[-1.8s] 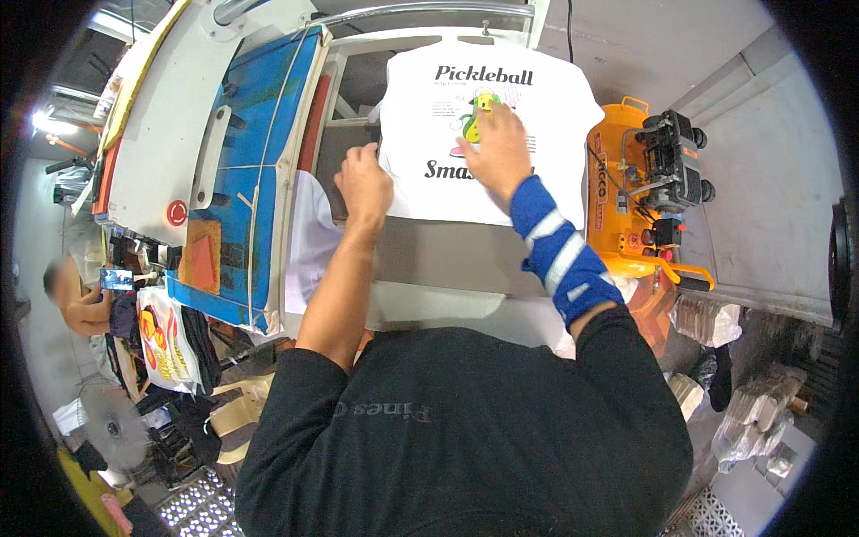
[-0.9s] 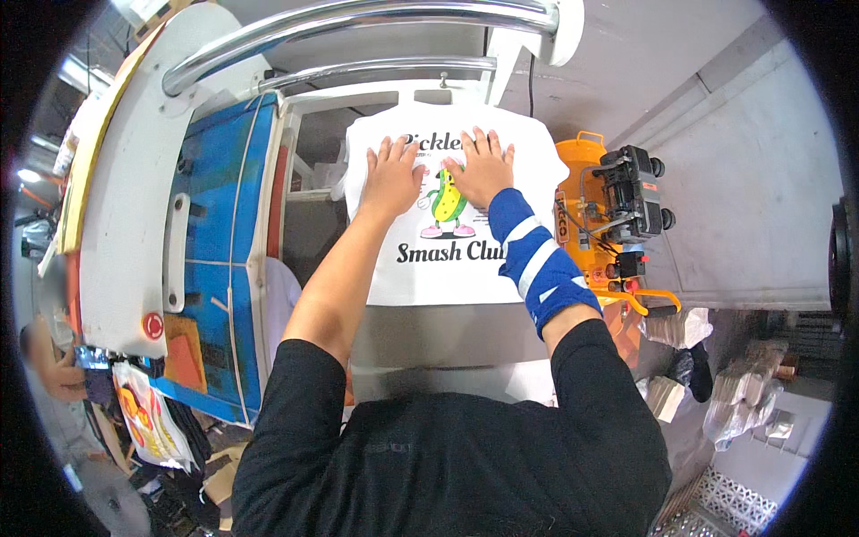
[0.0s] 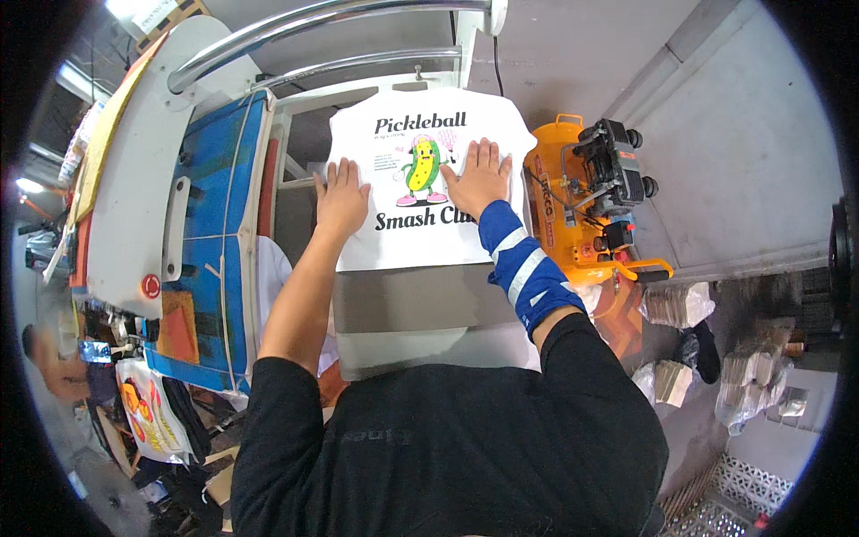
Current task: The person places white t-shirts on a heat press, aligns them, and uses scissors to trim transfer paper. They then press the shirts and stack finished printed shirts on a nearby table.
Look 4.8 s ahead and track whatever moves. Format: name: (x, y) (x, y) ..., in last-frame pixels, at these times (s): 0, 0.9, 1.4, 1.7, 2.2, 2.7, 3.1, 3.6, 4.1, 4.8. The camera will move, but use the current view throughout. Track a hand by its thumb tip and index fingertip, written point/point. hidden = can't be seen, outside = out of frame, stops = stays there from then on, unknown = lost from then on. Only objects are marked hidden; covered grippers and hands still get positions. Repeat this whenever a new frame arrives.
blue and white heat press head: (172, 222) (176, 232) (219, 281) (285, 218) (416, 171) (410, 193) (424, 208) (386, 230) (390, 226) (310, 188)
plain white t-shirt: (272, 275) (272, 275) (272, 275) (272, 275) (272, 275) (265, 280) (262, 288) (252, 292) (197, 307) (213, 298)
left hand: (365, 187)/(351, 163) (151, 282)/(138, 300) (266, 382)/(242, 357) (221, 405)/(224, 396) (249, 384)/(252, 374) (192, 239)/(189, 230) (208, 243)/(209, 242) (203, 238)/(204, 234) (291, 269)/(317, 261) (171, 248)/(176, 248)
right hand: (445, 168)/(477, 142) outside (260, 434)/(256, 429) (279, 289)/(314, 247) (473, 225)/(551, 212) (476, 246)/(533, 233) (507, 268)/(564, 258) (470, 257)/(536, 250) (471, 257)/(536, 249) (291, 236)/(307, 232)

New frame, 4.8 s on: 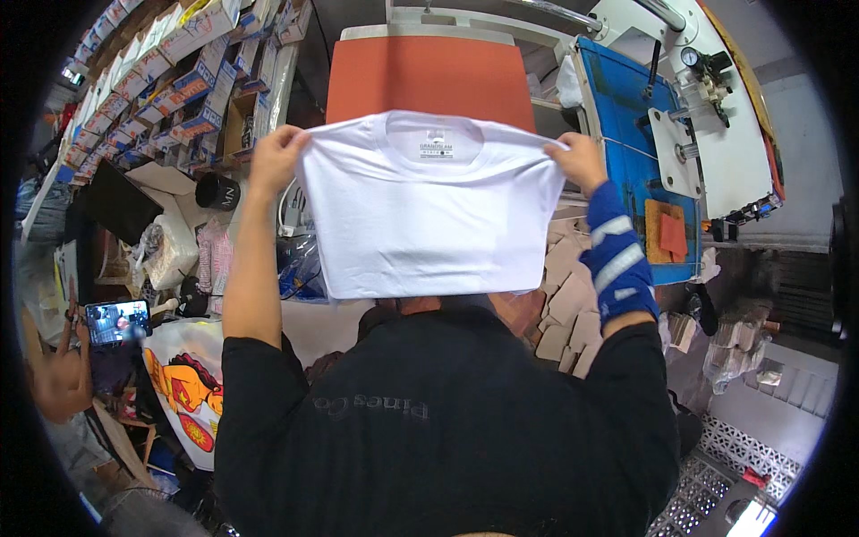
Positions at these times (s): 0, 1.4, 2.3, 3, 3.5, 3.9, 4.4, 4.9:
plain white t-shirt: (429, 208) (450, 133) (427, 143) (427, 169) (428, 155) stops
left hand: (306, 134)/(306, 138) (182, 111)/(184, 109) (350, 45)/(348, 31) (360, 279)/(341, 244) (330, 240)/(345, 248) (278, 249)/(284, 248) (289, 247)/(292, 246) (280, 246)/(284, 245)
right hand: (545, 149)/(555, 150) (692, 143)/(684, 137) (487, 49)/(498, 35) (506, 291)/(517, 260) (539, 233)/(525, 228) (556, 242)/(546, 238) (556, 242)/(552, 240) (560, 236)/(557, 233)

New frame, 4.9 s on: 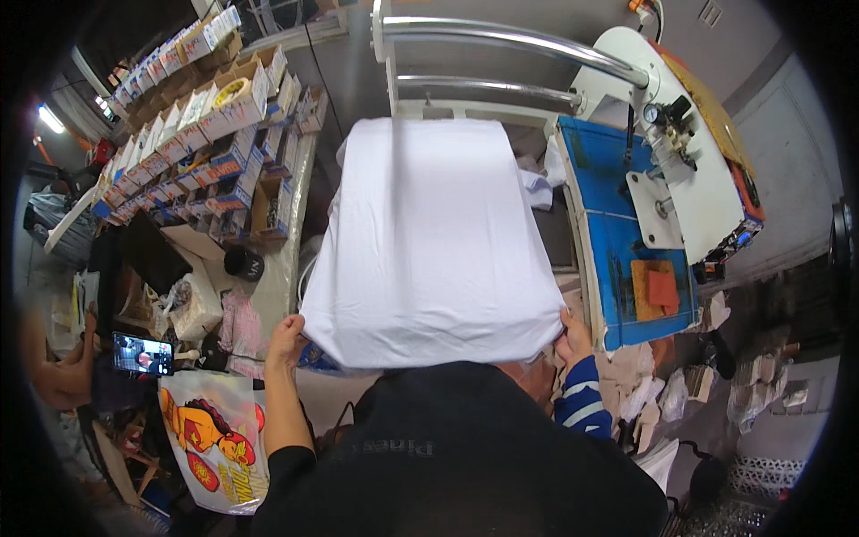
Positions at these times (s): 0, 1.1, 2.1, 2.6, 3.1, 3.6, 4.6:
plain white t-shirt: (432, 244) (442, 260) (428, 246) (427, 245) (436, 248) (436, 259) (434, 246)
black-handled scissors: hidden hidden (437, 211) (387, 194) hidden hidden hidden
left hand: (302, 319)/(306, 319) (313, 327)/(317, 323) (297, 185)/(300, 183) (301, 178)/(308, 177) (342, 286)/(359, 294) (313, 329)/(325, 329) (346, 139)/(340, 144)
right hand: (559, 309)/(557, 307) (554, 319)/(547, 319) (544, 180)/(531, 181) (556, 182)/(546, 184) (543, 279)/(525, 284) (559, 314)/(549, 312) (509, 149)/(516, 155)

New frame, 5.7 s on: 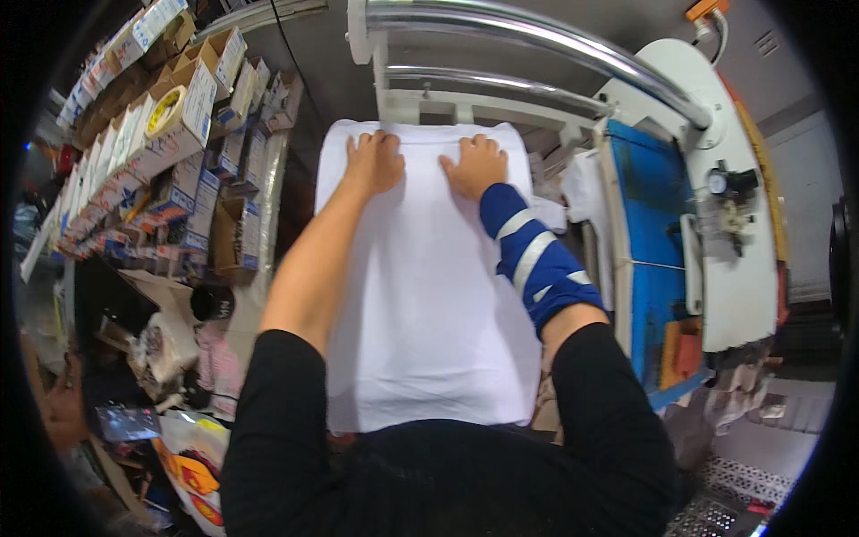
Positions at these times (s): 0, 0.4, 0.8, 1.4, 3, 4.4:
plain white t-shirt: (427, 275) (428, 282) (428, 297) (473, 351) stops
cartoon print transfer sheet: (195, 477) (195, 477) (195, 477) (195, 477) outside (409, 306)
left hand: (398, 163)/(392, 145) (289, 316)/(278, 300) (328, 367)/(323, 358) (326, 401)/(311, 391) outside (449, 344)/(443, 311)
right hand: (440, 164)/(461, 148) (539, 331)/(549, 319) (530, 356)/(539, 355) (485, 342)/(489, 330) unknown

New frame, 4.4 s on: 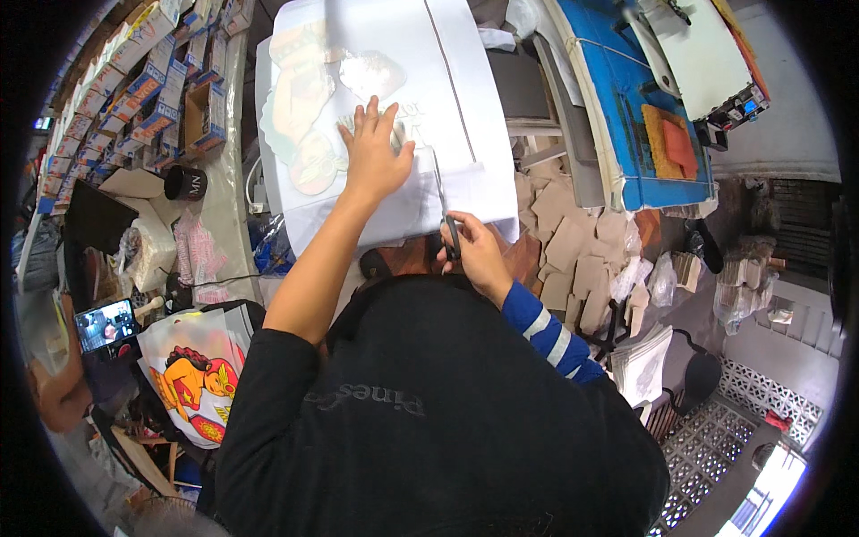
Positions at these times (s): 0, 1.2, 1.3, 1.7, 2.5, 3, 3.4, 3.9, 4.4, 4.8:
cartoon print transfer sheet: (362, 114) (364, 126) (362, 125) (359, 126) (348, 153) (361, 157) (338, 101) (349, 122) (356, 126) (353, 132)
black-handled scissors: hidden (450, 196) (449, 195) (453, 182) (448, 109) (474, 89) (479, 214) (446, 213) (445, 207) (446, 190)
left hand: (410, 146)/(398, 113) (425, 179)/(432, 168) (425, 181)/(433, 169) (428, 192)/(440, 178) (430, 240)/(439, 221) (399, 189)/(362, 158) (324, 142)/(307, 112) (418, 175)/(423, 161) (422, 174)/(428, 164) (425, 179)/(432, 170)
right hand: (446, 229)/(445, 217) (445, 207)/(444, 206) (444, 204)/(443, 204) (447, 188)/(446, 187) (446, 116)/(442, 118) (469, 93)/(474, 91) (478, 227)/(476, 216) (444, 227)/(442, 220) (442, 221)/(442, 215) (440, 199)/(441, 199)

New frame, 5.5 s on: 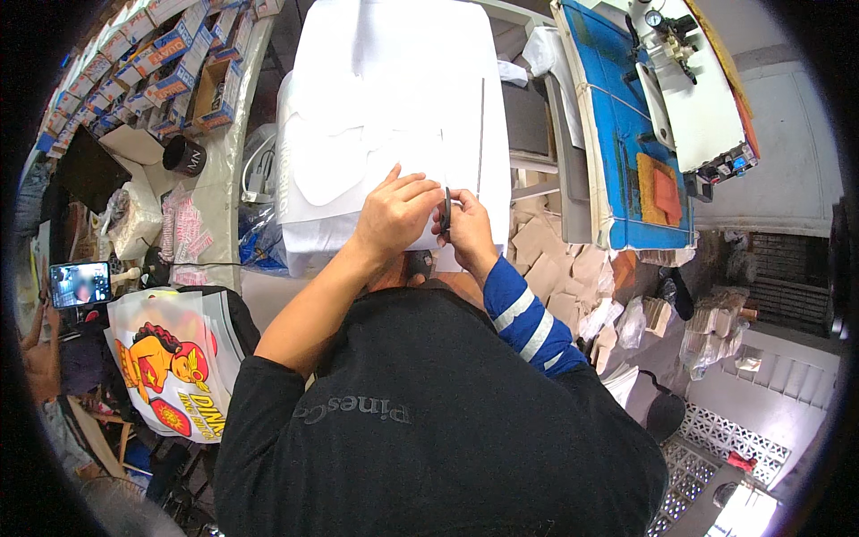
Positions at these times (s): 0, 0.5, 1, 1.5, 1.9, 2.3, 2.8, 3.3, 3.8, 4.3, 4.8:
cartoon print transfer sheet: (362, 150) (357, 158) (354, 163) (350, 167) (348, 113) (358, 135) (357, 143) (350, 144) (340, 149) (338, 158) (335, 161)
black-handled scissors: (447, 191) (448, 173) (451, 150) (454, 143) (468, 193) (451, 235) (432, 245) (432, 216) (433, 190) (435, 176) (433, 139)
left hand: (428, 201)/(439, 192) (432, 211)/(437, 205) (430, 225)/(437, 216) (416, 204)/(391, 169) (339, 166)/(337, 136) (400, 199)/(410, 187) (404, 202)/(411, 195) (409, 210)/(420, 200) (410, 220)/(421, 208) (413, 232)/(420, 222) (406, 256)/(415, 244)
right hand: (444, 200)/(440, 198) (447, 182)/(444, 180) (450, 159)/(446, 160) (449, 148)/(450, 151) (466, 207)/(466, 199) (450, 249)/(448, 242) (428, 258)/(428, 249) (426, 229)/(426, 226) (433, 204)/(428, 202) (433, 186)/(430, 185) (431, 145)/(429, 151)

